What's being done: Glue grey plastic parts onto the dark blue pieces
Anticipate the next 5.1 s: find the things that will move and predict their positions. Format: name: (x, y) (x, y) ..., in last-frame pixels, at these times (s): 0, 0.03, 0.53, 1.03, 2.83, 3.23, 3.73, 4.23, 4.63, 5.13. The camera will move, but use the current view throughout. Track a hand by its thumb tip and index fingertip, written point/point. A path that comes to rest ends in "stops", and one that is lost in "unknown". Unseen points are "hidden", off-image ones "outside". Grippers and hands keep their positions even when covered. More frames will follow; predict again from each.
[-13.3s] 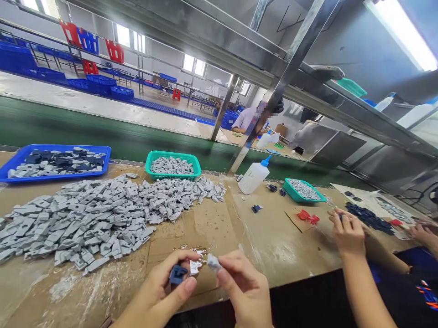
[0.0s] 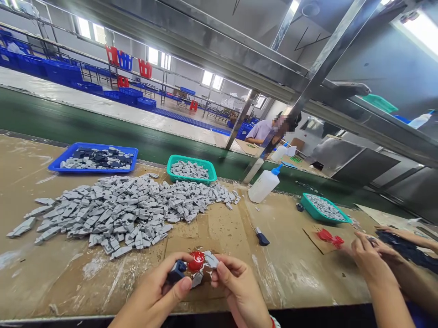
pile of grey plastic parts: (127, 210) (127, 210) (127, 210) (127, 210) (131, 210) (127, 213) (134, 207) (143, 204) (143, 202) (158, 201)
dark blue plastic piece: (177, 272) (180, 271) (150, 276) (176, 278) hidden hidden hidden hidden hidden hidden
grey plastic part: (211, 261) (211, 261) (216, 268) (223, 267) hidden hidden hidden hidden hidden hidden
left hand: (191, 273)/(195, 261) (194, 275)/(198, 262) (159, 268)/(164, 264) (188, 275)/(189, 270) unknown
right hand: (216, 264)/(211, 258) (216, 267)/(211, 260) (221, 274)/(215, 275) (228, 275)/(225, 269) (225, 204)/(228, 203) (155, 250)/(143, 204) (159, 225)/(149, 207) (194, 217)/(184, 210) (224, 209)/(211, 203) (187, 216)/(183, 193)

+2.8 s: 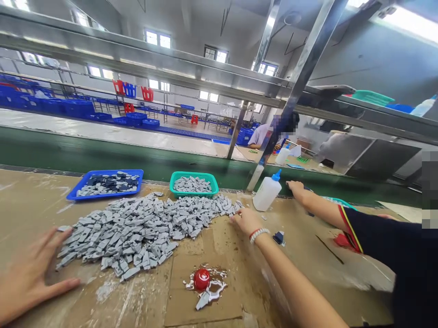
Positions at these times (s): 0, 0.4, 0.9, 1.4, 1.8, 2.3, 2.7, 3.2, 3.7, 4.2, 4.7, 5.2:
pile of grey plastic parts: (140, 230) (136, 233) (142, 226) (150, 223) (150, 221) (164, 219) (158, 226) (165, 231) (169, 233) (162, 237) (164, 235) (162, 233)
right hand: (230, 216)/(233, 214) (163, 268)/(150, 224) (167, 242)/(156, 226) (200, 232)/(189, 225) (229, 221)/(216, 216) (191, 232)/(186, 209) (125, 206)/(137, 191) (147, 216)/(145, 205) (172, 215)/(166, 208) (144, 196)/(144, 192) (144, 201)/(146, 198) (161, 201)/(163, 200)

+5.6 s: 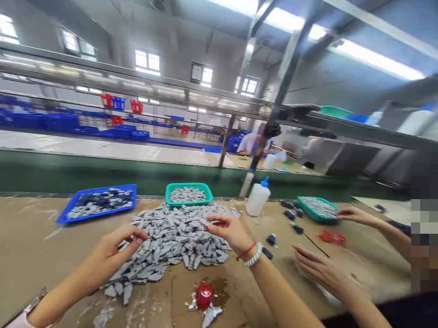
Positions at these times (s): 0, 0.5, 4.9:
left hand: (144, 240)/(145, 241) (280, 256)/(278, 250) (270, 248)/(271, 244)
right hand: (205, 227)/(203, 222) (262, 292)/(250, 282) (305, 301)/(294, 291)

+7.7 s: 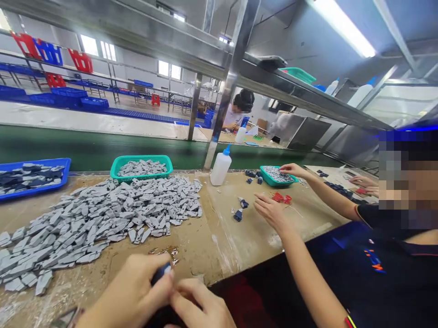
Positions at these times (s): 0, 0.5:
dark blue plastic piece: (160, 273) (227, 176)
left hand: (171, 264)/(159, 287) (232, 185)/(228, 181)

